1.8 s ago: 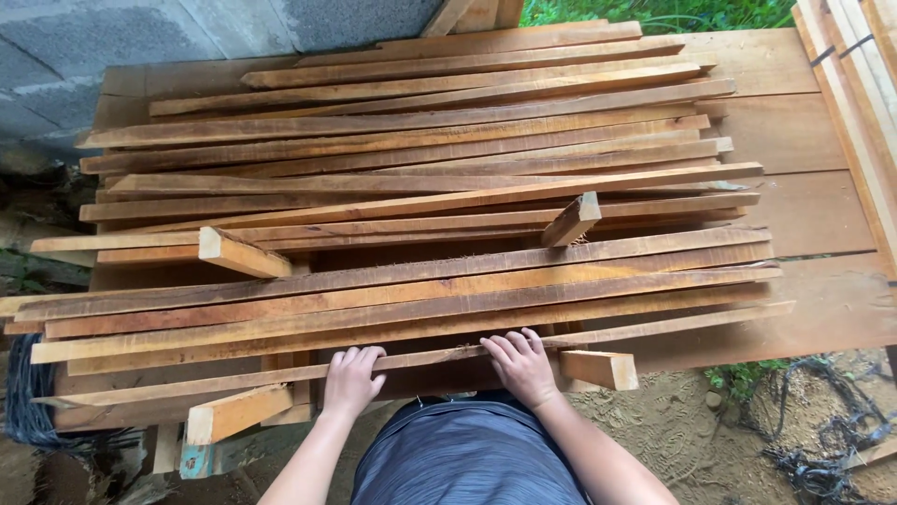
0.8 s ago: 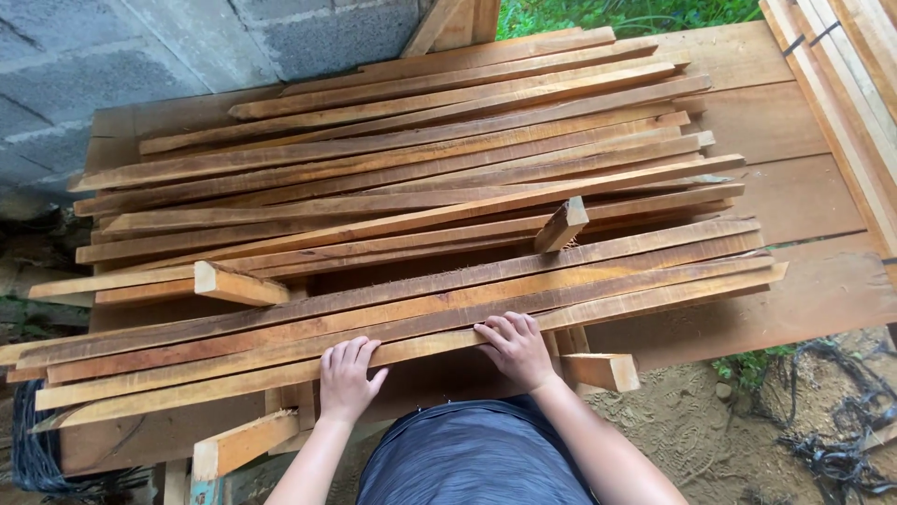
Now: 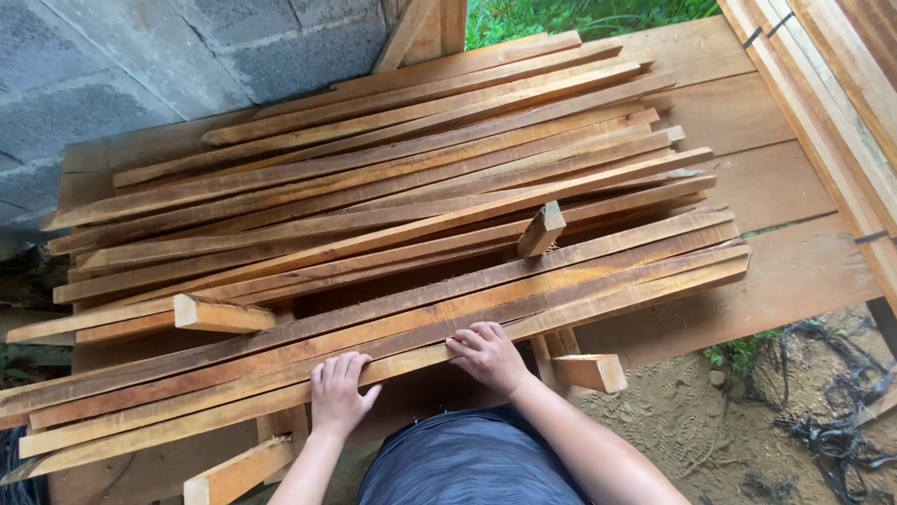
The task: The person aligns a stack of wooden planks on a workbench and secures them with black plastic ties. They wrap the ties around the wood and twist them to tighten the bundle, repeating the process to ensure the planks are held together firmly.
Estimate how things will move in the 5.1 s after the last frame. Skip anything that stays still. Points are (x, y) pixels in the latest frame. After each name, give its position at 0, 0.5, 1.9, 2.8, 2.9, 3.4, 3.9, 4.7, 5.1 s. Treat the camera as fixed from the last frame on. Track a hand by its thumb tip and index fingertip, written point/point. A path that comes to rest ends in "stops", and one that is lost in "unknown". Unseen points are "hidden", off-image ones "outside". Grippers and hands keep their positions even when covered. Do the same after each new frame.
pale pointed wooden plank: (406, 361) (407, 361) (400, 388) stops
left hand: (378, 387)/(364, 357) (382, 386)/(367, 358) (377, 390)/(335, 383) (312, 367)/(332, 381) (356, 359)/(352, 378) (530, 350)/(503, 283) (559, 327)/(517, 276) (647, 321)/(625, 246) (652, 322)/(629, 247)
right hand: (454, 361)/(448, 341) (448, 365)/(441, 344) (492, 358)/(498, 360) (536, 310)/(534, 334) (515, 316)/(518, 327) (626, 324)/(635, 250) (676, 260)/(677, 230) (693, 220)/(650, 251) (670, 223)/(651, 241)

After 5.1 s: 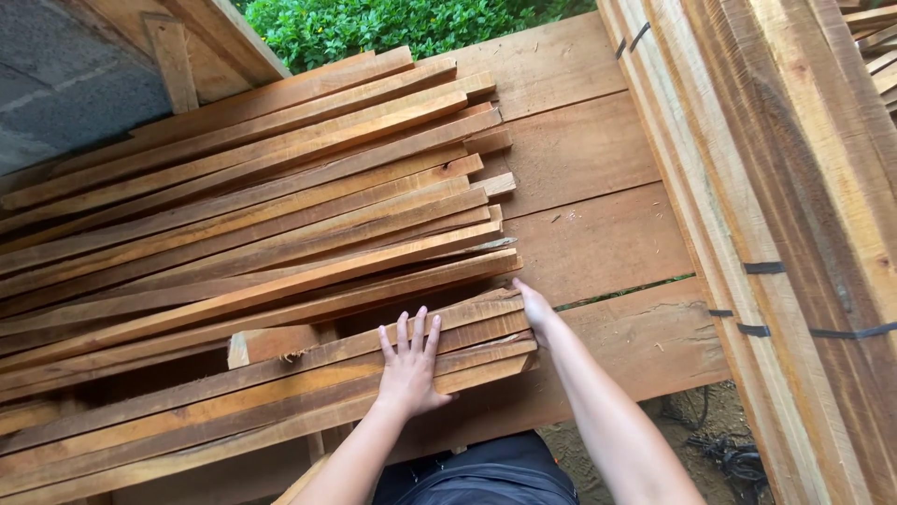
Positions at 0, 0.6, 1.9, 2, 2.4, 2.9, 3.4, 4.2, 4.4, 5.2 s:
left hand: (451, 402)/(434, 317) (384, 391)/(378, 345) (143, 458)/(202, 445) (164, 451)/(215, 438) outside outside/(43, 482) outside/(60, 497) (22, 502)/(73, 477) (11, 497)/(63, 470) outside/(68, 493)
right hand: (515, 277)/(510, 288) (418, 335)/(424, 329) (145, 433)/(213, 379) (145, 438)/(193, 384) (20, 501)/(15, 477) outside/(51, 424) outside/(60, 429) outside/(51, 422) outside/(36, 428) (219, 485)/(229, 475)

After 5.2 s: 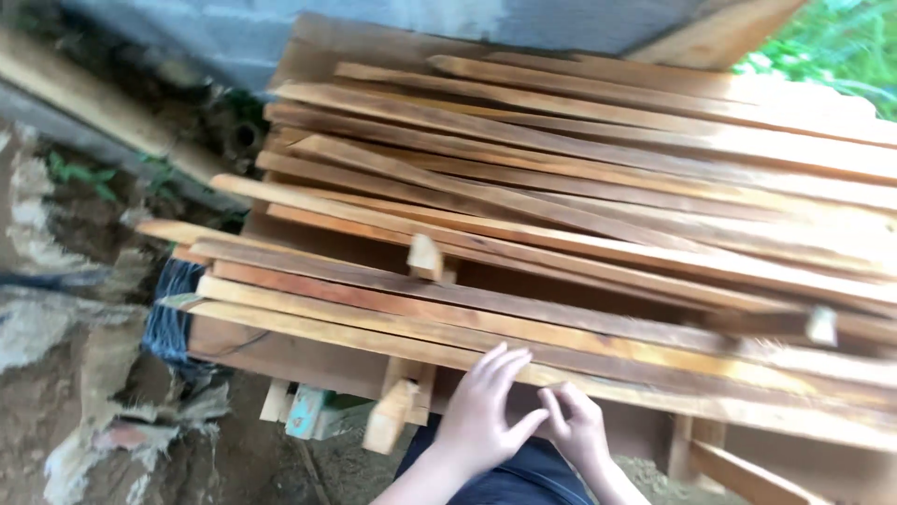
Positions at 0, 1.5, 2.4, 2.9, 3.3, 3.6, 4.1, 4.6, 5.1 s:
left hand: (540, 409)/(518, 353) (550, 388)/(579, 316) (555, 390)/(585, 315) (551, 387)/(577, 308) (515, 384)/(537, 317) (518, 383)/(539, 322) (492, 371)/(485, 390) (458, 331)/(468, 351) (463, 339)/(474, 353)
right hand: (539, 400)/(542, 394) (584, 388)/(578, 375) (560, 380)/(554, 369) (554, 378)/(543, 370) (598, 354)/(569, 348) (595, 354)/(573, 354) (555, 373)/(561, 369) (509, 319)/(537, 309) (515, 328)/(527, 309)

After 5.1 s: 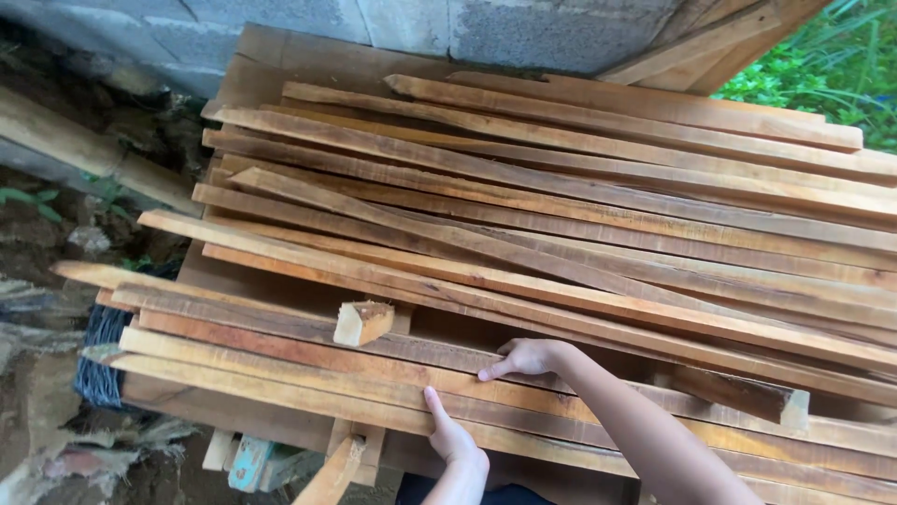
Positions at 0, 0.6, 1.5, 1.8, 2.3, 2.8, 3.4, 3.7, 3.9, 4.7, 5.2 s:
black plastic tie: hidden hidden hidden hidden hidden hidden hidden hidden hidden (166, 382) (201, 382)
left hand: (426, 389)/(441, 398) (434, 390)/(449, 396) (293, 438)/(308, 424) (290, 372)/(329, 357) (297, 366)/(326, 360) (299, 365)/(321, 361) (242, 405)/(253, 399) (180, 402)/(187, 397) (115, 389)/(120, 384) (157, 381)/(152, 375) (165, 381)/(163, 373)
right hand: (480, 382)/(502, 352) (491, 380)/(510, 352) (327, 375)/(330, 330) (288, 364)/(332, 316) (275, 332)/(324, 326) (275, 333)/(316, 329) (208, 366)/(215, 352) (134, 429)/(144, 413) (169, 389)/(177, 377) (163, 378)/(181, 373) (202, 369)/(204, 367)

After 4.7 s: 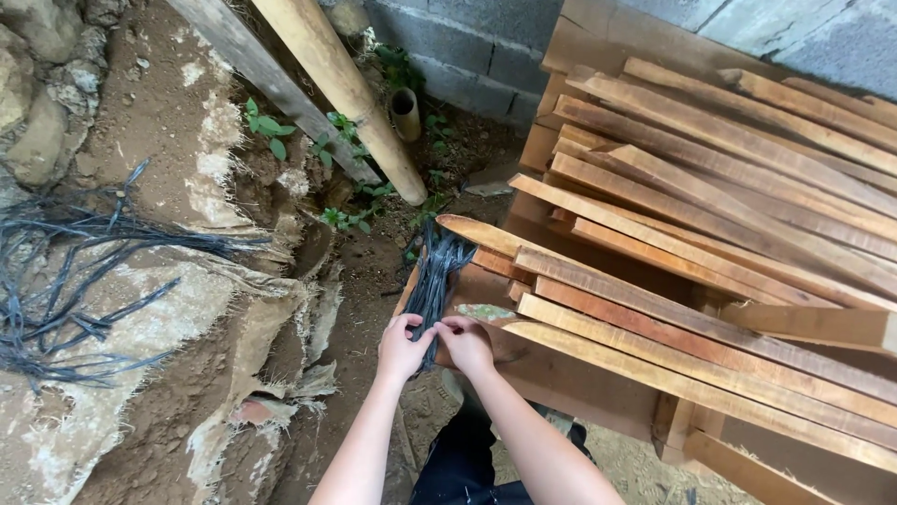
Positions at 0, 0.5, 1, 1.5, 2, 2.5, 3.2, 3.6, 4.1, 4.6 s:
black plastic tie: (433, 331) (453, 336) (467, 337) (548, 329) (706, 364) (711, 392) (669, 352) (688, 358) (685, 357) (696, 353)
left hand: (432, 329)/(419, 321) (429, 330)/(422, 320) (444, 335)/(426, 317) (449, 338)/(425, 318) (553, 366)/(533, 354) (645, 341)/(616, 336) (595, 378)/(604, 344) (603, 371)/(603, 345) (596, 358)/(614, 341) (597, 355)/(609, 334)
right hand: (437, 327)/(443, 324) (457, 323)/(454, 321) (465, 341)/(458, 348) (531, 317)/(522, 326) (682, 294)/(680, 293) (657, 289)/(662, 281) (624, 283)/(610, 279) (619, 276)/(615, 288) (619, 281)/(616, 287) (630, 276)/(631, 285)

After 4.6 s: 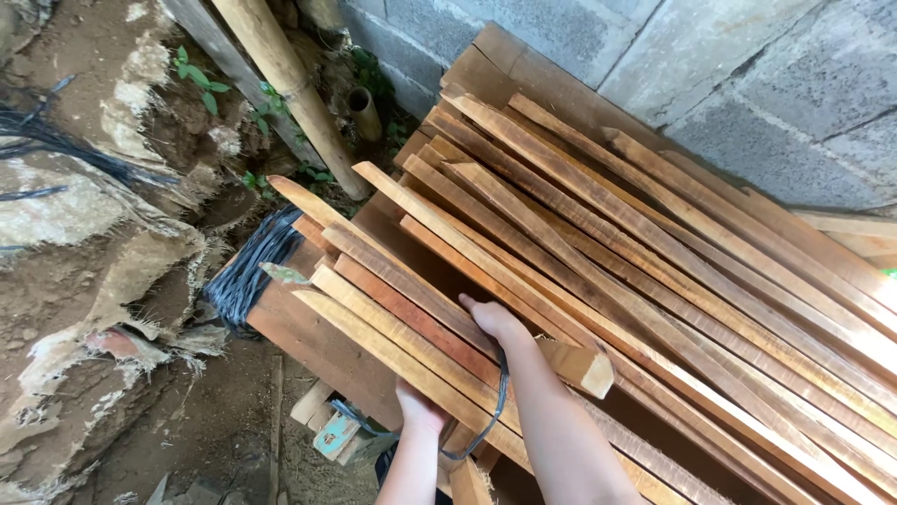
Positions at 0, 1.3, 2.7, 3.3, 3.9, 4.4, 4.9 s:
black plastic tie: (502, 384) (479, 366) (466, 341) (478, 295) (482, 328) stops
left hand: (404, 360)/(433, 347) (352, 416)/(369, 411) (463, 359)/(466, 353) (479, 329)/(488, 321) (488, 348)/(487, 346) (496, 304)/(484, 310) (479, 324)/(465, 331)
right hand: (460, 295)/(474, 309) (499, 345)/(497, 332) (467, 333)/(467, 345) (470, 271)/(471, 304) (501, 303)/(494, 296) (476, 327)/(469, 315) (495, 301)/(487, 308)

